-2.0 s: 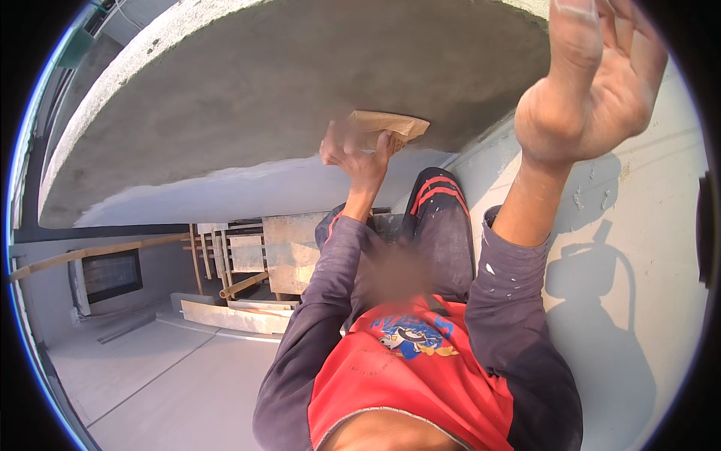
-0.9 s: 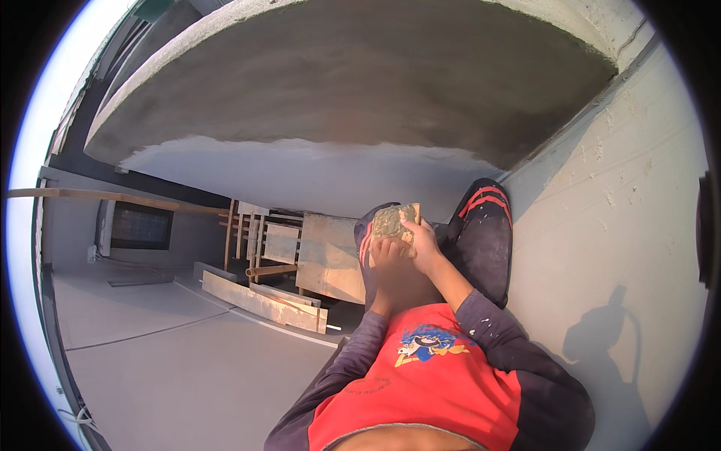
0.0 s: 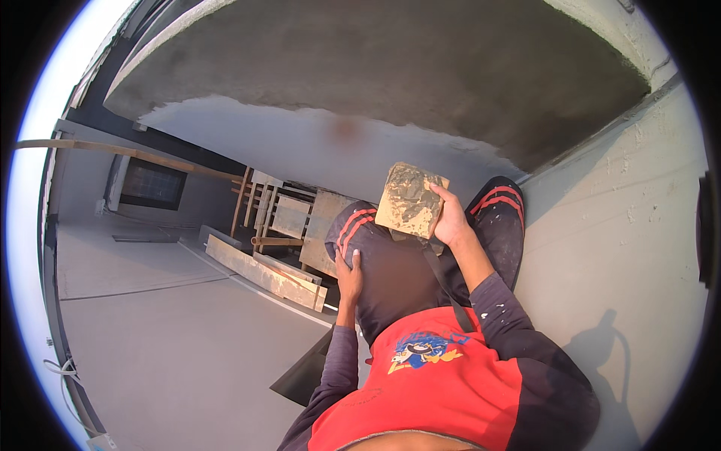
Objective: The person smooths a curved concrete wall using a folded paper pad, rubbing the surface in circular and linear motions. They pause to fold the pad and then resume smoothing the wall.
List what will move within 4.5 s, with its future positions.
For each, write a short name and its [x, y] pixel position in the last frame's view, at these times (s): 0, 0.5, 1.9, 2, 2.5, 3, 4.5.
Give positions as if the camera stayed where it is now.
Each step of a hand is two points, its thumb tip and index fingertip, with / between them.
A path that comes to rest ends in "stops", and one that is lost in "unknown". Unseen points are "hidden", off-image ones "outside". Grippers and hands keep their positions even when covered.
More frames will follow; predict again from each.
folded brown paper pad: [411, 201] [414, 198] [426, 210] [422, 208] [413, 206] stops
left hand: [356, 251]/[336, 250] [387, 281]/[355, 258] outside outside outside outside outside
right hand: [432, 185]/[418, 183] [430, 186]/[422, 185] [427, 206]/[432, 205] [423, 206]/[428, 203] [416, 211]/[421, 204] [417, 211]/[424, 205] [410, 213]/[420, 204]

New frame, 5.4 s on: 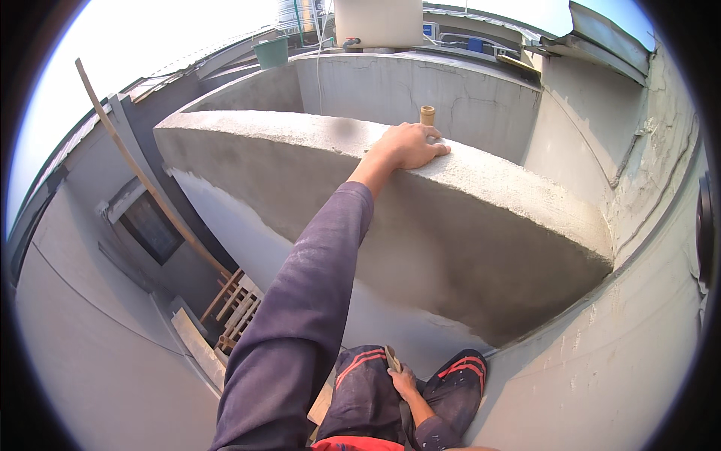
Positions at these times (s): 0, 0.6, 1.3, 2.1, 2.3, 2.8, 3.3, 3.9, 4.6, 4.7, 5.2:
folded brown paper pad: [392, 361] [402, 368] hidden hidden [390, 371] [378, 370] [388, 368] [382, 356] [379, 337] [341, 328] [339, 334]
left hand: [449, 150]/[436, 139] [458, 150]/[441, 109] [462, 147]/[445, 127] [468, 170]/[449, 138] [432, 136]/[410, 107] [383, 81]/[353, 39] [327, 391]/[305, 371] [364, 407]/[358, 372] [364, 362]/[362, 354] [338, 352]/[334, 342] [332, 346]/[329, 337]
right hand: [388, 369]/[396, 365] [403, 364]/[406, 362] [413, 360]/[413, 357] [402, 363]/[402, 361] [399, 366]/[398, 366] [398, 359]/[395, 359] [422, 348]/[410, 349] [422, 348]/[404, 344] [370, 375]/[381, 355] [385, 375]/[389, 363] [391, 365]/[400, 356]

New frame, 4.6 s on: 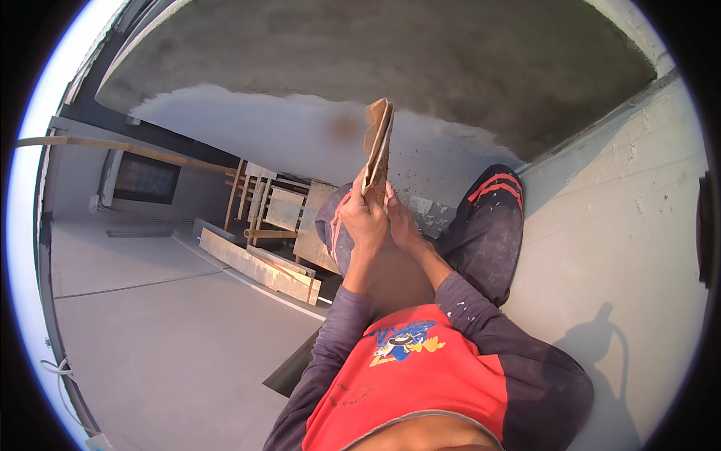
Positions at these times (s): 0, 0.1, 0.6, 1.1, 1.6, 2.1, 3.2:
folded brown paper pad: [377, 149] [327, 151] [329, 160] [327, 166] [366, 178] [374, 181] [378, 154]
left hand: [368, 186]/[363, 177] [332, 182]/[325, 172] [325, 178]/[318, 169] [321, 177]/[318, 170] [351, 176]/[339, 164] [405, 200]/[362, 178] [411, 184]/[387, 150]
right hand: [383, 203]/[390, 176] [402, 202]/[405, 188] [406, 186]/[415, 175] [388, 206]/[402, 178] [399, 196]/[395, 176] [395, 188]/[395, 171] [416, 169]/[418, 136]

